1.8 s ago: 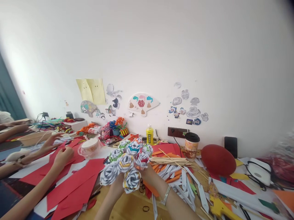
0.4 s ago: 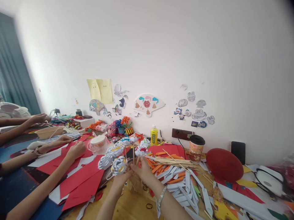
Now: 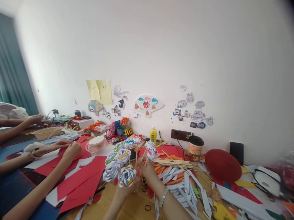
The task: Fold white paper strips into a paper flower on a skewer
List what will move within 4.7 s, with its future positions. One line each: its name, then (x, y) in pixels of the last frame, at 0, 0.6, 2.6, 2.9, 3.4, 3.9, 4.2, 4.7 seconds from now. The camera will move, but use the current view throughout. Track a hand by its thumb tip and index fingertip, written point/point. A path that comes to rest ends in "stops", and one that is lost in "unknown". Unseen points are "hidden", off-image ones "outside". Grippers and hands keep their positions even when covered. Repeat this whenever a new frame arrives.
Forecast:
bunch of paper flowers on skewers: (120, 161) (126, 164) stops
red and white paper flower on a skewer: (151, 151) (148, 146) (149, 144) stops
right hand: (137, 161)/(139, 159) (142, 172)/(143, 162) (201, 214)/(191, 200) (197, 211)/(191, 203) (189, 218)/(182, 202) outside/(180, 210) (189, 219)/(185, 214) (198, 213)/(190, 204)

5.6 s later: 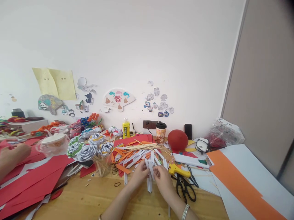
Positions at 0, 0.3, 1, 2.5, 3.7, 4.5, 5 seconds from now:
small stack of folded white paper strips: (150, 166) (151, 165) (151, 163) (152, 164) (154, 169) (146, 165) (141, 162)
left hand: (153, 168)/(152, 165) (154, 171)/(153, 167) (154, 167)/(151, 169) (154, 168)/(155, 172) (152, 169)/(152, 174) (118, 161)/(120, 162) (138, 163)/(144, 161)
right hand: (156, 173)/(152, 173) (155, 173)/(152, 173) (153, 173)/(152, 175) (155, 171)/(152, 173) (156, 167)/(155, 172) (156, 171)/(152, 174) (156, 169)/(155, 159)

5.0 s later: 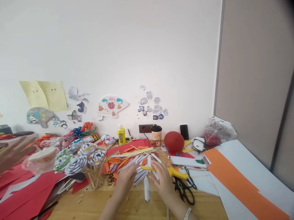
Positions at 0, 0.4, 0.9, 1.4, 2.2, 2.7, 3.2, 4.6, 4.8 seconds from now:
small stack of folded white paper strips: (137, 170) (136, 170) (140, 169) (140, 170) (136, 168) (133, 166) (142, 172) (135, 164) (134, 170)
folded yellow paper strip: (147, 168) (150, 170) (149, 172) (149, 176) (148, 174) (147, 171) (149, 170) hidden hidden
folded white paper strip: (147, 189) (147, 189) (147, 189) (147, 189) (147, 189) (147, 189) (147, 189) (147, 191) (146, 196)
left hand: (134, 171)/(140, 168) (144, 171)/(144, 166) (147, 170)/(145, 171) (148, 170)/(145, 172) (145, 169)/(143, 169) (142, 166)/(140, 167) (142, 165)/(147, 170) (138, 163)/(139, 170) (138, 176)/(135, 177)
right hand: (152, 175)/(151, 165) (155, 173)/(152, 172) (153, 175)/(150, 172) (152, 177)/(148, 179) (152, 175)/(147, 171) (157, 169)/(155, 169) (155, 174)/(154, 179) (151, 188)/(143, 189) (149, 194)/(147, 193)

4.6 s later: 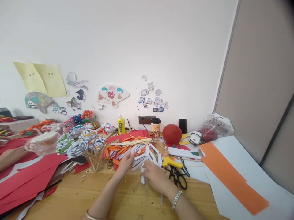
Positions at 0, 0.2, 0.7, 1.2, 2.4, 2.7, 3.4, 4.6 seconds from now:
small stack of folded white paper strips: (133, 152) (132, 157) (135, 160) (142, 160) (148, 161) (148, 162) (146, 163) (149, 165)
folded yellow paper strip: hidden hidden hidden hidden (145, 166) (145, 170) (142, 182) (138, 183)
left hand: (136, 151)/(136, 157) (135, 163)/(132, 163) (137, 165)/(137, 167) (148, 165)/(147, 167) (147, 159)/(149, 166) (148, 160)/(151, 168) (147, 159)/(148, 166) (148, 160)/(150, 168)
right hand: (147, 174)/(140, 174) (144, 178)/(143, 178) (149, 170)/(147, 171) (150, 158)/(150, 159) (157, 154)/(158, 160) (155, 155)/(155, 162) (142, 177)/(145, 153) (154, 159)/(153, 156)

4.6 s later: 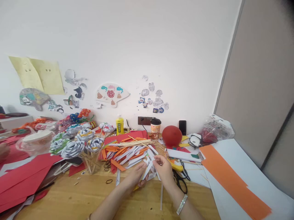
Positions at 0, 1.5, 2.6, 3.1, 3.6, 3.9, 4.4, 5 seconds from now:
small stack of folded white paper strips: (148, 167) (143, 163) (146, 167) hidden hidden hidden hidden (130, 158)
left hand: (148, 163)/(149, 171) (145, 159)/(144, 167) (147, 165)/(146, 173) unknown
right hand: (153, 161)/(153, 158) (142, 174)/(142, 162) (147, 162)/(143, 162) (114, 150)/(112, 149) (112, 154)/(109, 155) (110, 155)/(112, 154) (115, 158)/(113, 157) (139, 147)/(138, 149)

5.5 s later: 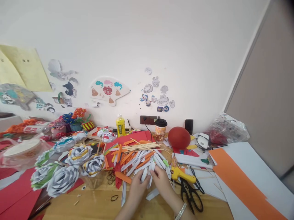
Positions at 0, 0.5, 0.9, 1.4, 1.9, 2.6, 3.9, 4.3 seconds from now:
small stack of folded white paper strips: (144, 175) (148, 177) (144, 176) (143, 175) (135, 170) (130, 167) (131, 167) (129, 166)
folded white paper strip: hidden hidden hidden hidden (136, 159) (139, 171) (138, 163) (134, 170)
left hand: (150, 175)/(147, 180) (155, 178)/(155, 177) (152, 175)/(152, 179) (147, 175)/(148, 175) (142, 167)/(141, 172) (136, 164)/(138, 166) (136, 165)/(138, 165) (133, 165)/(135, 164)
right hand: (151, 171)/(154, 177) (155, 166)/(159, 175) (152, 166)/(155, 173) (154, 164)/(153, 163) (141, 157)/(140, 158) (134, 155)/(135, 162) (143, 157)/(141, 158) (145, 168)/(139, 169)

